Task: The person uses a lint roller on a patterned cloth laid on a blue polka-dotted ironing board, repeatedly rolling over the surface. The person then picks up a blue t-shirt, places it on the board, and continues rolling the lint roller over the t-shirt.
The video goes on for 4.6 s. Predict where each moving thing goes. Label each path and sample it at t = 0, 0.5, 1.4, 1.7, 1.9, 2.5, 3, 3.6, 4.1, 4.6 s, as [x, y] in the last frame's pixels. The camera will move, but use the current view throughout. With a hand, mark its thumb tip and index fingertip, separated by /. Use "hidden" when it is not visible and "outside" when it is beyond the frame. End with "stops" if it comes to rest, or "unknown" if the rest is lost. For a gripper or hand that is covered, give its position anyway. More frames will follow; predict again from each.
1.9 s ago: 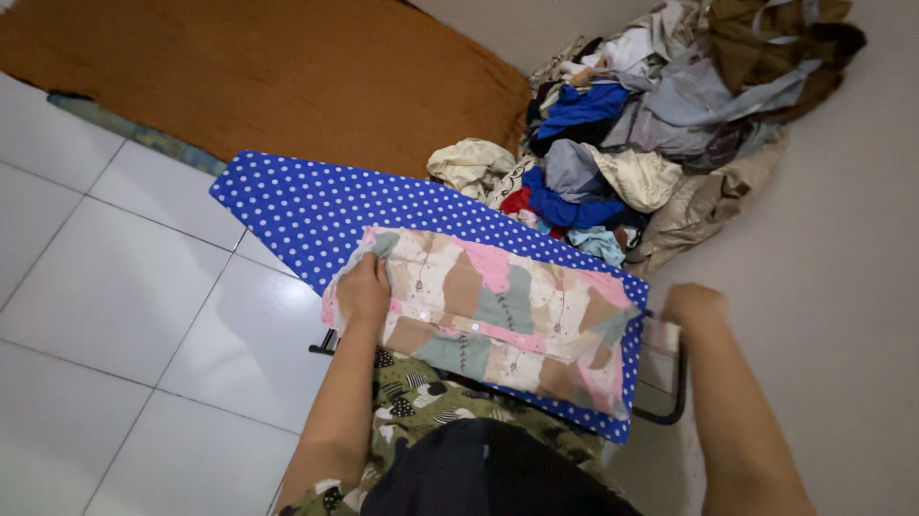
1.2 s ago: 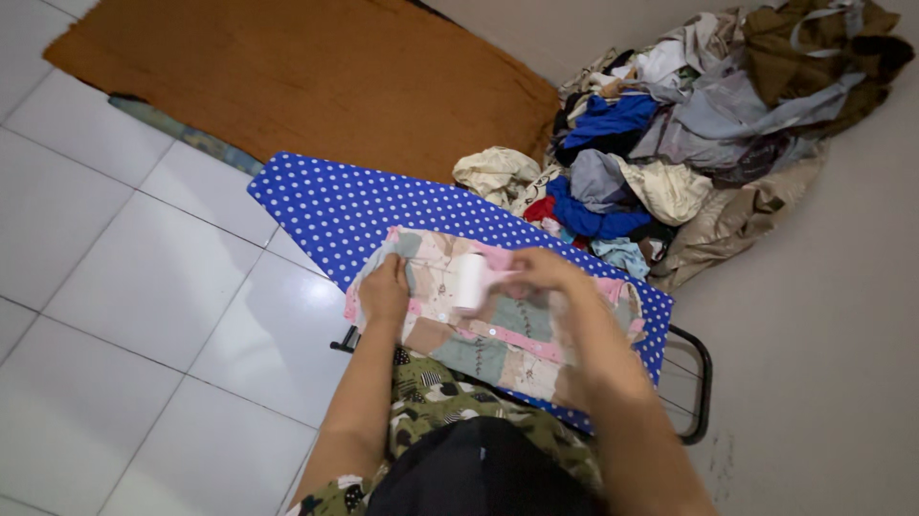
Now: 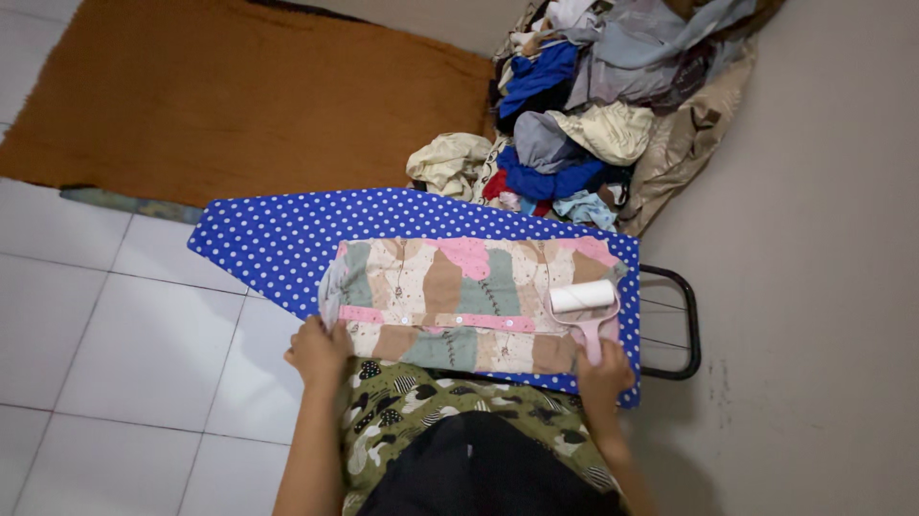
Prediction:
pink, beige and green patterned garment: [474, 304] [487, 321] [465, 288] [452, 292] [459, 283] [481, 262] [457, 291] [461, 289] [460, 290] [452, 300]
pink-handled lint roller: [584, 304] [712, 277] [569, 238] [605, 254] [636, 236] [729, 253] [542, 257] [565, 332] [530, 293] [420, 298]
left hand: [343, 325]/[325, 326] [312, 313]/[315, 318] [389, 297]/[351, 278] [358, 299]/[351, 308] [319, 272]/[327, 272] [307, 258]/[315, 262] [397, 290]/[393, 272] [405, 287]/[406, 261] [353, 286]/[335, 270] [338, 292]/[329, 287]
right hand: [581, 349]/[599, 343] [681, 337]/[700, 341] [562, 289]/[580, 279] [587, 295]/[599, 289] [611, 282]/[622, 284] [680, 300]/[701, 291] [561, 295]/[558, 294] [589, 332]/[599, 339] [564, 311]/[580, 297] [445, 296]/[451, 296]

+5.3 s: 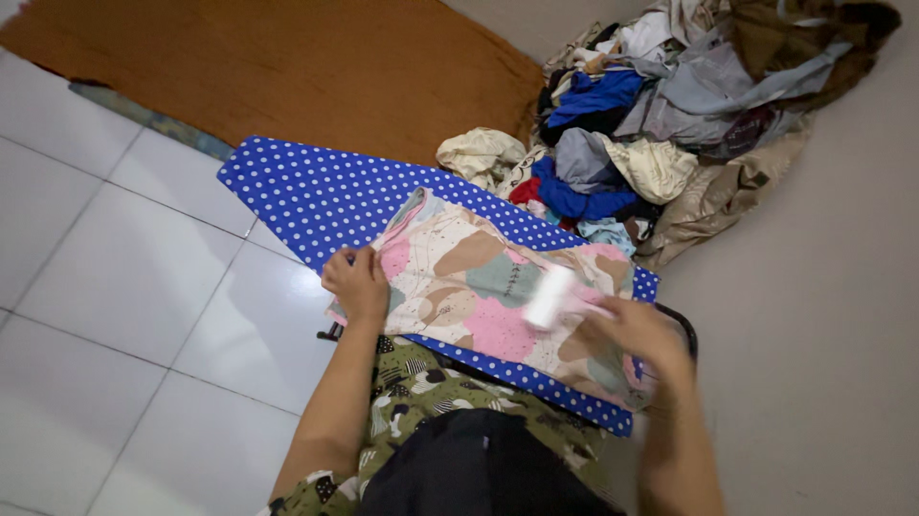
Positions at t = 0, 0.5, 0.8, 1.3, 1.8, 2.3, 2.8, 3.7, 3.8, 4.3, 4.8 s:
pink, beige and green patterned garment: [495, 294] [500, 285] [501, 291] [509, 297] [494, 270] [469, 268] [524, 219] [517, 278] [494, 260] [489, 263] [502, 282]
pink-handled lint roller: [554, 300] [486, 291] [648, 366] [725, 342] [735, 328] [600, 252] [869, 243] [716, 248] [638, 261] [613, 275] [670, 387]
left hand: [378, 257]/[373, 254] [374, 257]/[370, 253] [386, 259]/[382, 256] [573, 384]/[577, 377] [411, 257]/[399, 247] [446, 268]/[439, 260] [328, 148]/[339, 147] [428, 209]/[408, 186] [430, 252]/[403, 224] [397, 253]/[373, 236] [366, 302]/[364, 292]
right hand: [589, 318]/[594, 304] [510, 302]/[516, 299] [671, 370]/[684, 378] [730, 388]/[714, 395] [689, 359]/[700, 361] [574, 286]/[604, 264] [745, 251]/[780, 262] [643, 277]/[672, 265] [592, 290]/[629, 280] [583, 318]/[601, 311] [627, 413]/[646, 417]

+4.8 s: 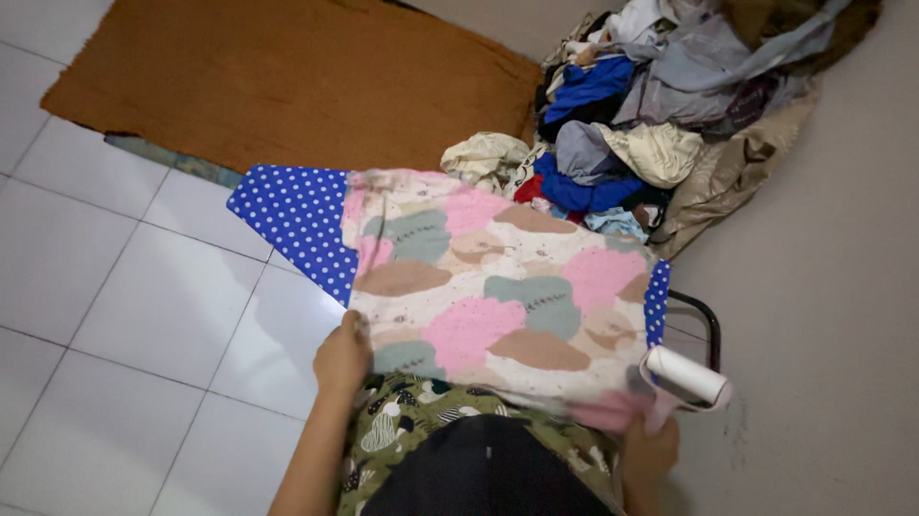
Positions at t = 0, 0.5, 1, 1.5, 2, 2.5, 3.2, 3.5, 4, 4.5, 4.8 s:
pink, beige and green patterned garment: [495, 294] [481, 291] [471, 288] [478, 286] [476, 286] [480, 286] [483, 285] [480, 286] [485, 290] [478, 285] [485, 288]
pink-handled lint roller: [682, 383] [527, 301] [483, 236] [515, 327] [496, 239] [519, 299] [503, 220] [512, 263] [527, 302] [508, 247] [539, 353]
left hand: [361, 328]/[359, 319] [478, 329]/[441, 268] [477, 349]/[433, 273] [473, 351]/[435, 271] [472, 352]/[434, 271] [474, 351]/[437, 269] [474, 350]/[438, 269] [472, 350]/[436, 268] [476, 354]/[441, 272] stops
right hand: [640, 414]/[662, 417] [546, 341]/[554, 315] [492, 245]/[498, 229] [533, 351]/[535, 327] [506, 259]/[514, 239] [537, 331]/[540, 303] [509, 243]/[519, 222] [527, 289]/[532, 270] [545, 333]/[547, 317] [519, 280]/[529, 256] [563, 380]/[567, 351]

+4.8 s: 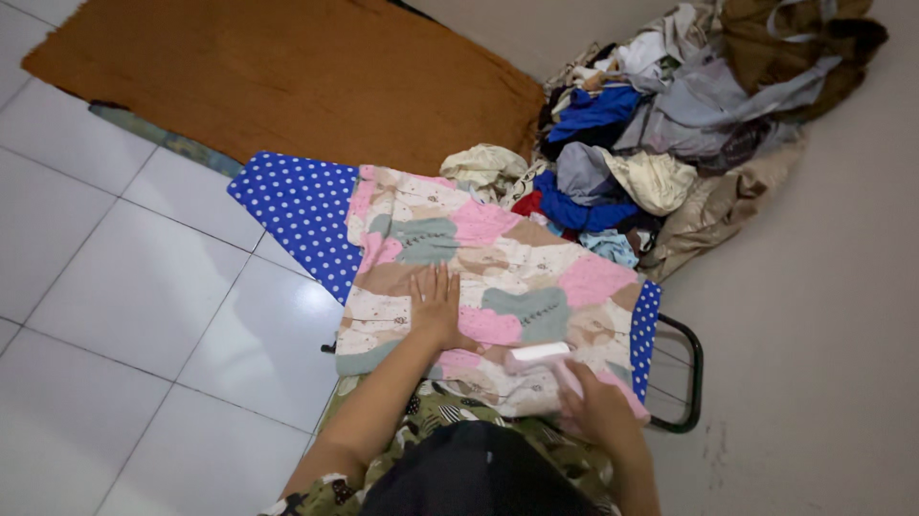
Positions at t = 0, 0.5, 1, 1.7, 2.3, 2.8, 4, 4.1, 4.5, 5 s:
pink, beige and green patterned garment: [492, 290] [488, 288] [484, 287] [478, 294] [467, 292] [461, 298] [489, 301] [499, 301] [487, 309] [488, 309]
pink-handled lint roller: [541, 358] [512, 229] [530, 347] [497, 245] [435, 260] [430, 255] [653, 306] [650, 300] [640, 351] [573, 329]
left hand: [477, 356]/[452, 271] [475, 353]/[449, 270] [473, 354]/[448, 271] [453, 306]/[419, 261] [381, 276]/[372, 251] [374, 280]/[362, 253] [497, 305]/[495, 297] [539, 370]/[541, 332] [520, 403]/[524, 394] [532, 365]/[511, 283]
right hand: [563, 386]/[568, 358] [513, 259]/[524, 237] [551, 370]/[555, 346] [498, 271]/[511, 250] [444, 293]/[452, 264] [442, 277]/[450, 256] [625, 346]/[646, 347] [620, 344]/[642, 346] [621, 400]/[638, 400] [580, 375]/[589, 351]

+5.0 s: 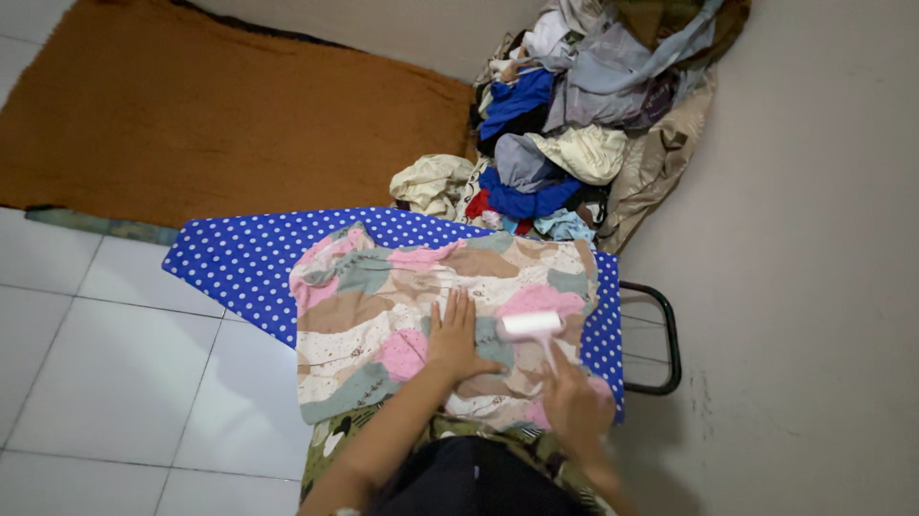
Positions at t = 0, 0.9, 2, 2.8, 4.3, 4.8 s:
pink, beige and green patterned garment: [448, 327] [448, 336] [453, 323] [486, 215] [450, 302] [445, 304]
pink-handled lint roller: [533, 328] [529, 346] [618, 294] [811, 175] [551, 244] [496, 332]
left hand: [503, 372]/[466, 296] [487, 363]/[472, 319] [366, 304]/[321, 300] [273, 208]/[276, 204] [492, 355]/[465, 294] [465, 370]/[422, 293]
right hand: [548, 372]/[554, 345] [543, 381]/[547, 354] [581, 333]/[599, 333] [703, 226]/[734, 227] [560, 272]/[575, 248] [513, 366]/[518, 334]

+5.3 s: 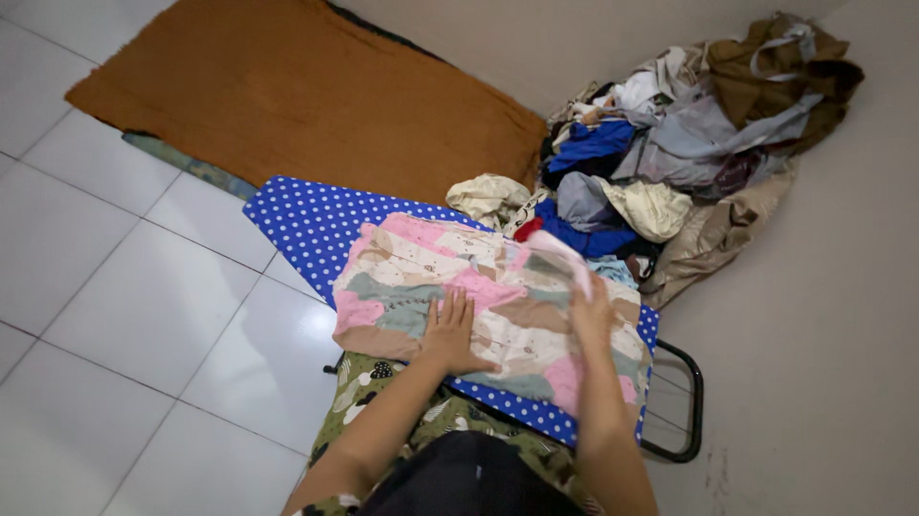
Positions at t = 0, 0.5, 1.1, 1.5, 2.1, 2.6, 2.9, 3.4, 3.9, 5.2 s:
pink, beige and green patterned garment: [488, 308] [476, 301] [485, 307] [479, 305] [467, 319] [473, 314] [479, 315] [468, 307] [485, 312] [471, 308]
pink-handled lint roller: [560, 254] [606, 395] [644, 291] [484, 305] [405, 225] [416, 333] [369, 269] [471, 236] [446, 295] [410, 299]
left hand: [495, 369]/[466, 294] [553, 395]/[545, 330] [516, 359]/[512, 314] [374, 297]/[361, 273] [371, 306]/[357, 279] [332, 302]/[309, 288] [330, 306]/[313, 291] [353, 290]/[324, 273] [418, 287]/[420, 272] [368, 293]/[363, 271]
right hand: [577, 285]/[591, 270] [614, 431]/[632, 410] [651, 313]/[666, 304] [513, 344]/[521, 328] [423, 236]/[430, 215] [447, 367]/[444, 331] [395, 300]/[395, 266] [511, 268]/[509, 246] [483, 315]/[469, 285] [432, 314]/[432, 290]

